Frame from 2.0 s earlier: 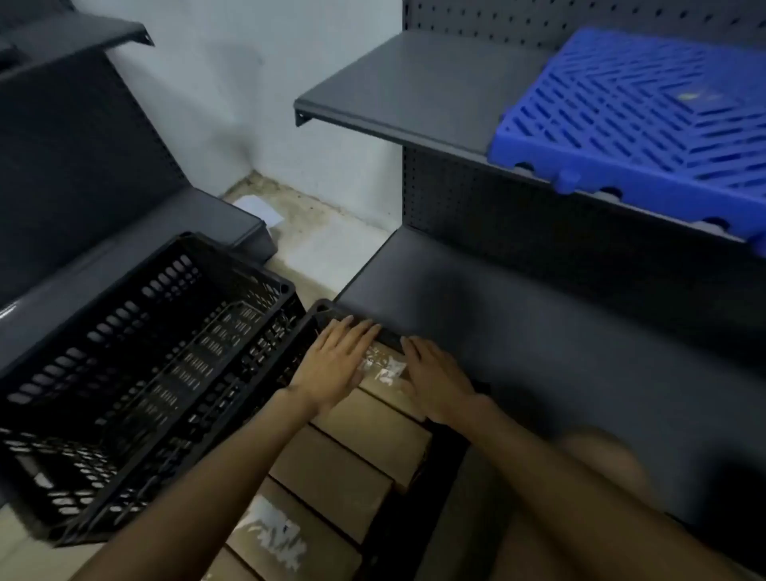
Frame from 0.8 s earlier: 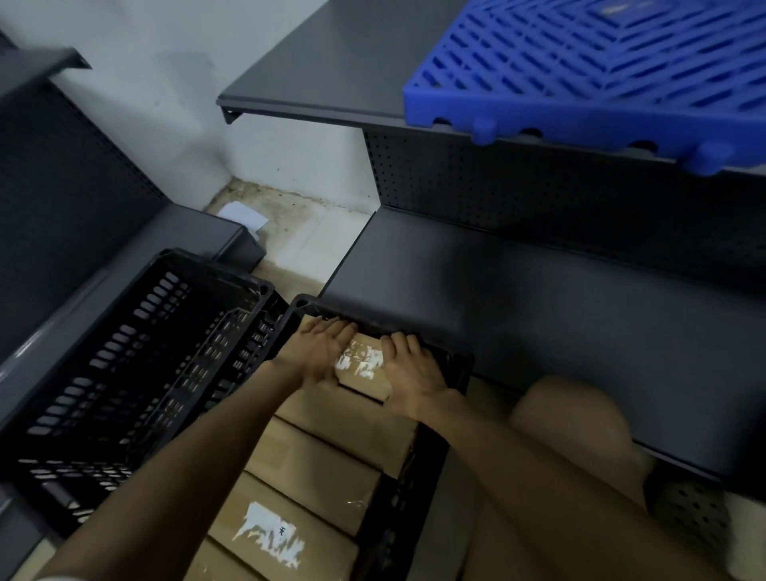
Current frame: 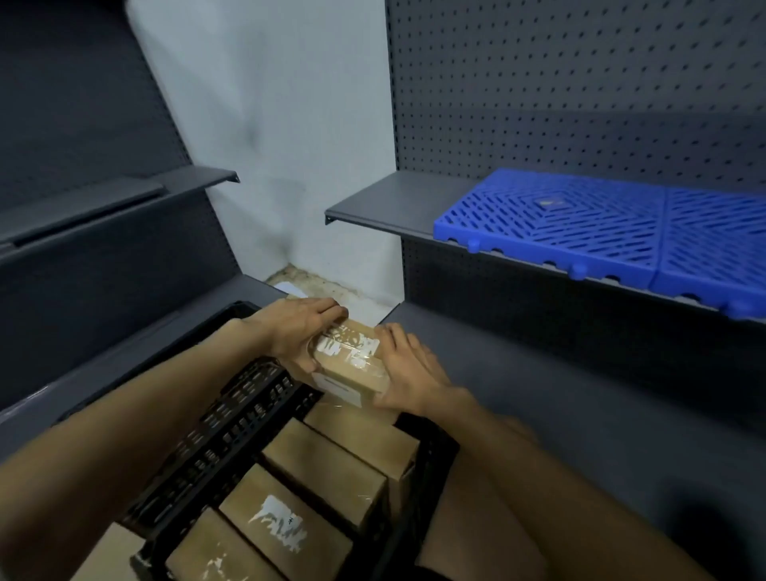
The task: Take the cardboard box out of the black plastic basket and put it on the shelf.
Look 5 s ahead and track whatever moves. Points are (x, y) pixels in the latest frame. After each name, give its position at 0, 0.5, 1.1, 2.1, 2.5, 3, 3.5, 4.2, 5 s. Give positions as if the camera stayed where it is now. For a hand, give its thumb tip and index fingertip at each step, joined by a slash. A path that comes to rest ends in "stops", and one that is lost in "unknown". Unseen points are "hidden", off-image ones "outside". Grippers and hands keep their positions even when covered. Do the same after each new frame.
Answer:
cardboard box with torn label residue: (345, 358) (277, 264) (400, 121) (535, 180) (535, 181) (533, 180) (533, 193) stops
cardboard box with white shipping label: (365, 442) (365, 442) (365, 442) (365, 442) (365, 442) (365, 442) (365, 442) (365, 442) (376, 411)
left hand: (323, 370)/(346, 315) (262, 305)/(266, 223) (373, 194)/(371, 94) (505, 237)/(524, 165) (446, 198)/(470, 160) (426, 197)/(472, 154) (400, 266)/(419, 234) (370, 381)/(379, 348) (366, 435)/(382, 384)
right hand: (368, 396)/(374, 331) (341, 312)/(320, 230) (482, 193)/(451, 94) (565, 246)/(580, 163) (565, 243)/(577, 169) (563, 243)/(572, 169) (448, 304)/(439, 250) (409, 401)/(407, 371) (392, 430)/(397, 398)

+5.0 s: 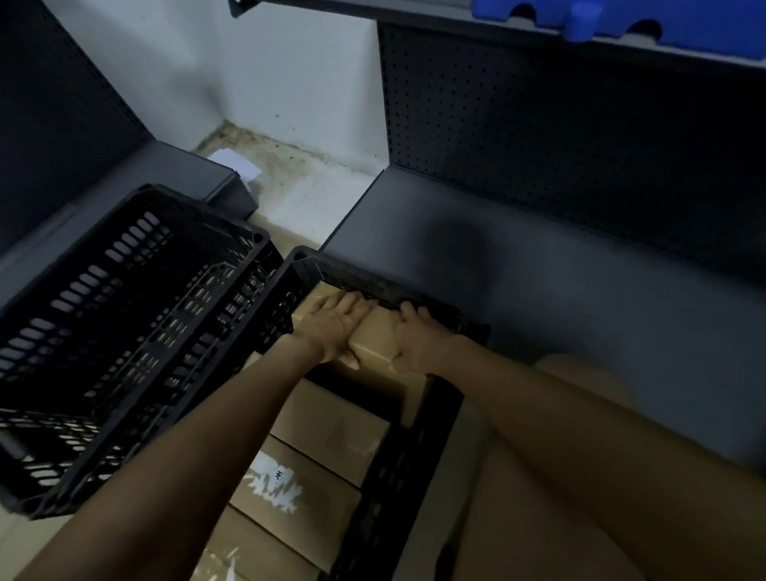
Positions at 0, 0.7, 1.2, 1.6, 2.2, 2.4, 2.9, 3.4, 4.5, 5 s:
cardboard box with white shipping label: (369, 344) (350, 350) (332, 317) (194, 171) hidden hidden hidden outside outside outside
left hand: (357, 366)/(373, 296) (338, 377)/(347, 296) (305, 358)/(312, 237) (139, 316)/outside unknown
right hand: (392, 362)/(396, 316) (381, 390)/(382, 317) (381, 366)/(378, 263) (323, 272)/(242, 0) unknown

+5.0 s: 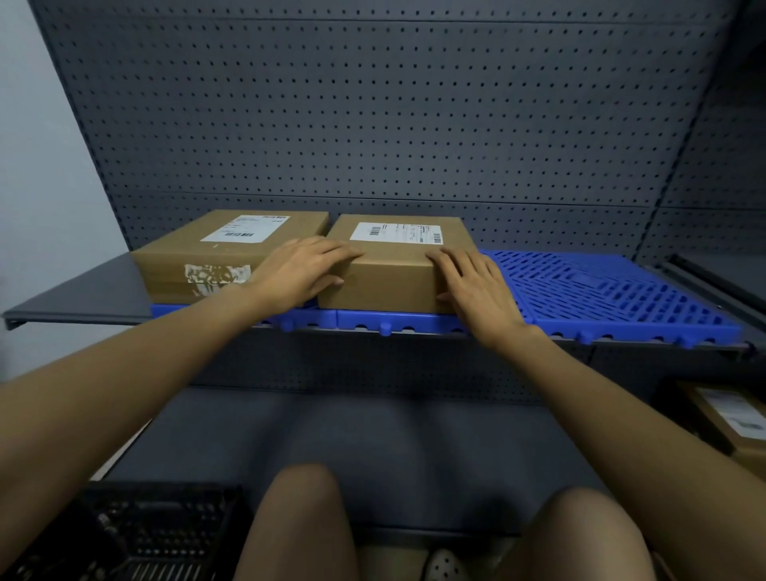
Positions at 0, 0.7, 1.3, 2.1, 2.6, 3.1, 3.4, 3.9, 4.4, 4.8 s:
cardboard box with white shipping label: (394, 261) (387, 261) (374, 263) stops
left hand: (341, 280)/(357, 247) (327, 274)/(350, 249) (235, 309)/(256, 276) outside/(48, 545) outside outside outside/(72, 560) outside/(14, 497) outside outside
right hand: (443, 295)/(438, 252) (436, 293)/(427, 250) (314, 297)/(304, 260) (92, 562)/(92, 520) outside outside outside/(131, 543) (107, 556)/(97, 486) (18, 439)/outside (16, 239)/outside

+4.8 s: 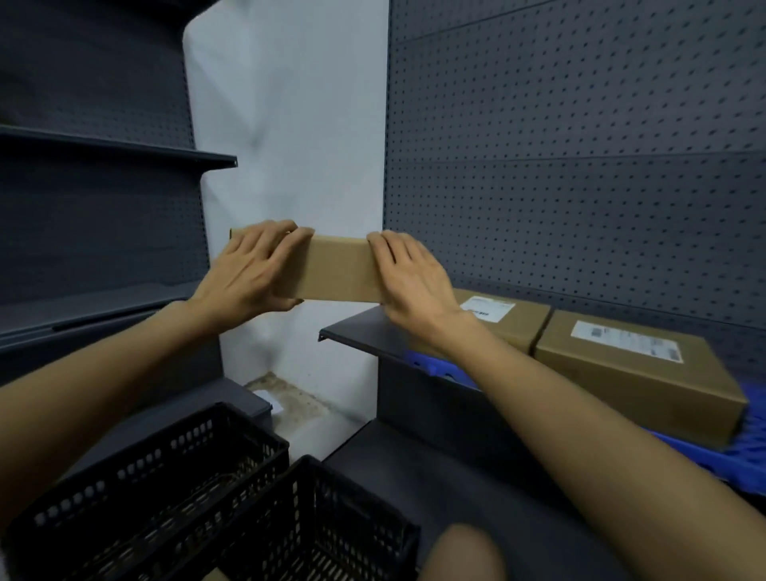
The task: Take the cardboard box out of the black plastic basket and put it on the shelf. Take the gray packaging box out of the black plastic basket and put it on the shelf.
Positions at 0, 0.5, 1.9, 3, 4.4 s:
plain-topped cardboard box: (329, 267) (526, 256) outside outside hidden
left hand: (297, 300)/(304, 232) (471, 294)/(497, 221) outside outside unknown
right hand: (397, 300)/(379, 239) (587, 299)/(574, 230) outside outside unknown

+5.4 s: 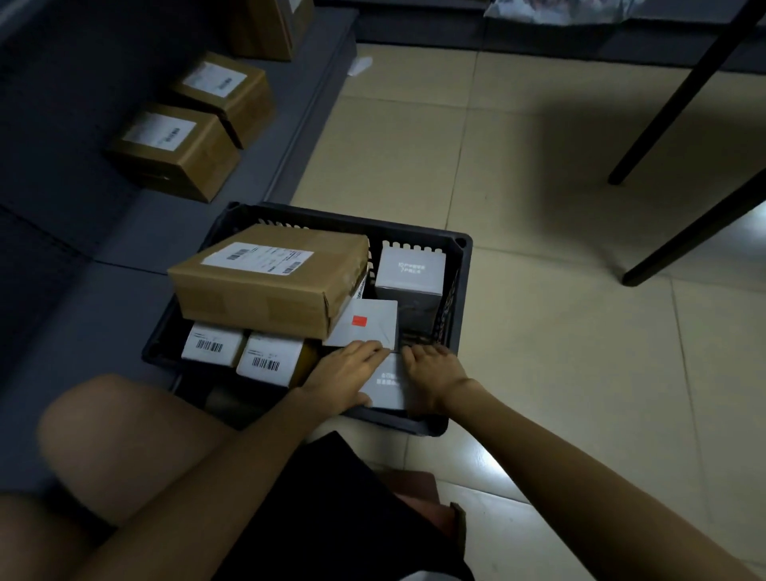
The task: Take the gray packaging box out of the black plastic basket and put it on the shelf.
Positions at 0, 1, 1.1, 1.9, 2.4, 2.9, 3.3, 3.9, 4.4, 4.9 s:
gray packaging box: (387, 381) (393, 366) (393, 370) (358, 181) outside outside outside outside outside outside
left hand: (376, 397)/(390, 342) (379, 391)/(383, 311) (376, 391)/(383, 315) (332, 247)/(311, 86) outside unknown
right hand: (404, 404)/(403, 346) (414, 391)/(401, 310) (416, 395)/(403, 313) (394, 229)/(359, 65) outside outside outside outside outside outside

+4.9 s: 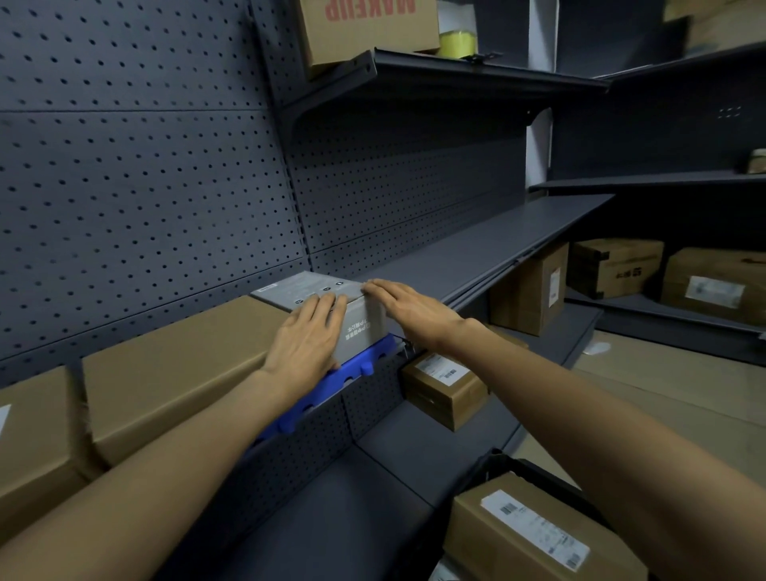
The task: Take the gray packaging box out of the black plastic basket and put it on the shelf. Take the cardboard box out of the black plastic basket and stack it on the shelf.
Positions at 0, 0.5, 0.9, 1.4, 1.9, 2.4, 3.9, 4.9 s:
cardboard box with long white label: (536, 532) (536, 532) (536, 532) (538, 551) (539, 530) (540, 392) outside outside
left hand: (341, 360)/(340, 289) (442, 401)/(457, 339) (506, 513)/(532, 461) (491, 578)/(526, 512) (490, 551)/(518, 485) (491, 441)/(518, 368) unknown
right hand: (411, 324)/(367, 279) (499, 396)/(484, 352) (549, 537)/(539, 482) outside/(546, 536) outside/(560, 518) (586, 488)/(578, 395) outside unknown

